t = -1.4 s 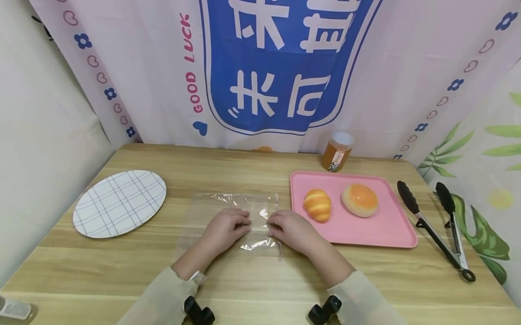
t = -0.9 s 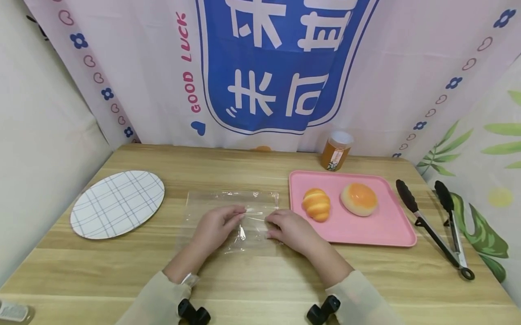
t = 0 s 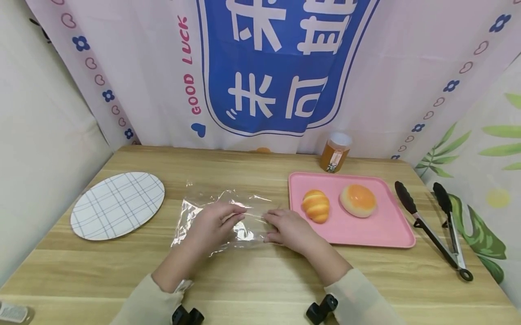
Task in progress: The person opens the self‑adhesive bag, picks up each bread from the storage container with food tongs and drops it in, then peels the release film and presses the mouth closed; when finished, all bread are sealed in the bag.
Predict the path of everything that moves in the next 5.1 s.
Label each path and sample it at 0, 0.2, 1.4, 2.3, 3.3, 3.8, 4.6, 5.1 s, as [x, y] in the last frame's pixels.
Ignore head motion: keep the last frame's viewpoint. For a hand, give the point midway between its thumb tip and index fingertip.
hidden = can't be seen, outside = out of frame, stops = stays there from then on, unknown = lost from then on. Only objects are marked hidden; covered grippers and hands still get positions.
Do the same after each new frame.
round orange-topped bun: [357, 200] [357, 200] [357, 200] [357, 200] [353, 192] [303, 206] [251, 228] [248, 230]
black-tipped metal food tongs: [435, 230] [435, 230] [436, 224] [408, 224] [395, 219] [351, 220] [294, 226] [284, 228]
right hand: [256, 227] [259, 225] [432, 217] [402, 222] [388, 218] [348, 221] [288, 226] [279, 227]

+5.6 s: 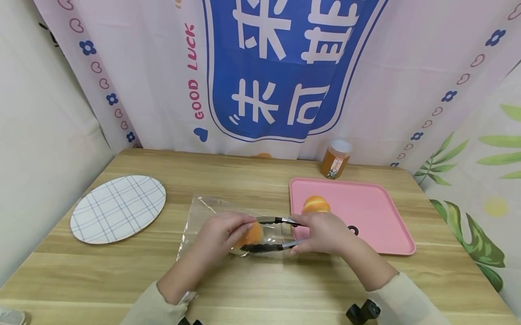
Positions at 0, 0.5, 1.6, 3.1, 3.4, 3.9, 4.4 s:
clear self-adhesive plastic bag: [233, 230] [238, 233] [239, 235] [238, 237] [240, 237] [241, 238] [241, 230]
round orange-topped bun: [250, 235] [254, 233] hidden [200, 237] [199, 229] stops
black-tipped metal food tongs: [287, 234] [293, 233] [276, 238] [265, 241] [265, 241] [272, 239] [302, 235]
right hand: [282, 234] [287, 233] [265, 240] [254, 240] [254, 239] [263, 239] [296, 237]

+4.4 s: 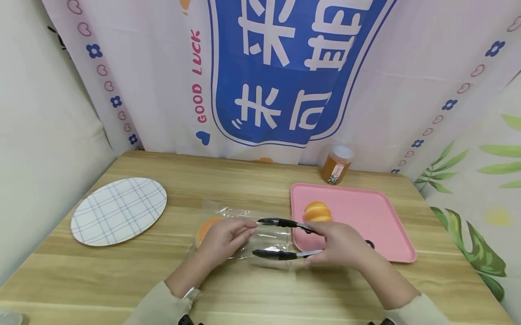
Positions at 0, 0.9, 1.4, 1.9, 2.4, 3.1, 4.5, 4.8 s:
striped croissant bread: [317, 214] [317, 214] [317, 217] [312, 214] [289, 230] [264, 232] [249, 236] [250, 235]
black-tipped metal food tongs: [303, 240] [365, 223] [364, 224] [360, 224] [338, 230] [310, 232] [294, 240] [316, 238]
right hand: [297, 242] [359, 224] [357, 227] [355, 227] [333, 232] [304, 233] [290, 242] [312, 239]

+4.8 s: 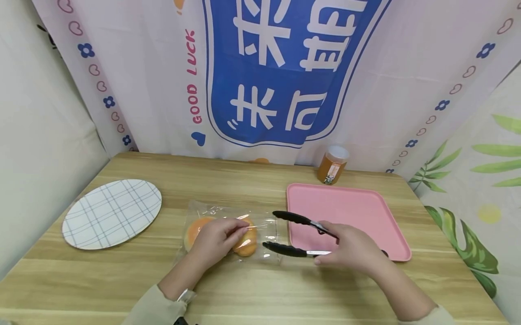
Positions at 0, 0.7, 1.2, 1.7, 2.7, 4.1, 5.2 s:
round orange-topped bun: [197, 232] [197, 232] [197, 232] [197, 232] [197, 232] [215, 248] [217, 244]
striped croissant bread: [245, 237] [245, 237] [245, 237] [245, 237] [245, 237] [243, 230] [243, 226]
black-tipped metal food tongs: [313, 238] [397, 227] [428, 228] [426, 229] [429, 238] stops
left hand: [241, 228] [242, 229] [243, 229] [242, 229] [242, 224] [237, 200] [240, 194]
right hand: [308, 240] [390, 225] [424, 223] [420, 224] [299, 238] [261, 247] [264, 239]

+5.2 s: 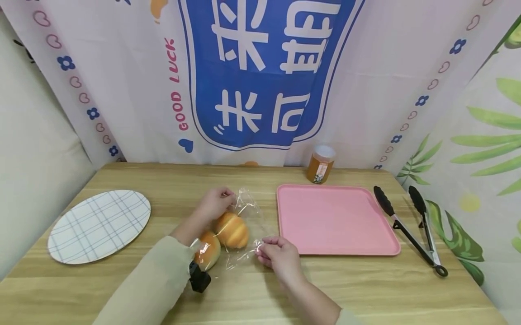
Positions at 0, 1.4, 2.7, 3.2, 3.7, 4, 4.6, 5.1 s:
clear self-adhesive plastic bag: [227, 235] [245, 219] [243, 219] [245, 219] [241, 222] [238, 229] stops
round orange-topped bun: [207, 250] [247, 240] [245, 243] [246, 243] stops
striped croissant bread: [232, 230] [247, 209] [245, 217] [246, 217] [241, 221] [232, 226] [237, 227] [237, 226]
left hand: [229, 198] [199, 195] [199, 197] [204, 195] [207, 195] stops
right hand: [254, 242] [283, 194] [283, 189] [286, 190] [248, 194] [208, 194] [204, 191] [203, 192]

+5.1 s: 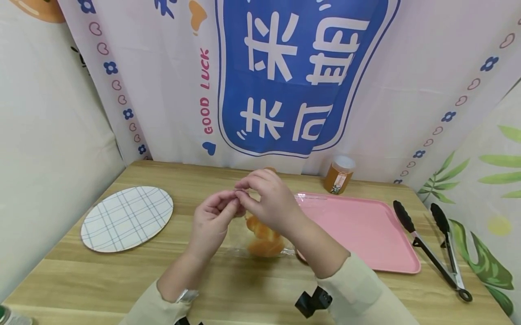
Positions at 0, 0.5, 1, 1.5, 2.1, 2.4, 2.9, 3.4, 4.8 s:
striped croissant bread: [260, 227] [263, 227] [263, 228] [264, 227] [266, 224] [268, 223] [269, 221] stops
thin clear release film strip: hidden hidden hidden [244, 190] [250, 190] [258, 189] [275, 190] [294, 190] [337, 191]
right hand: [230, 192] [230, 193] [231, 192] [236, 189] [248, 190] [259, 190] [280, 189] [306, 188] [372, 192]

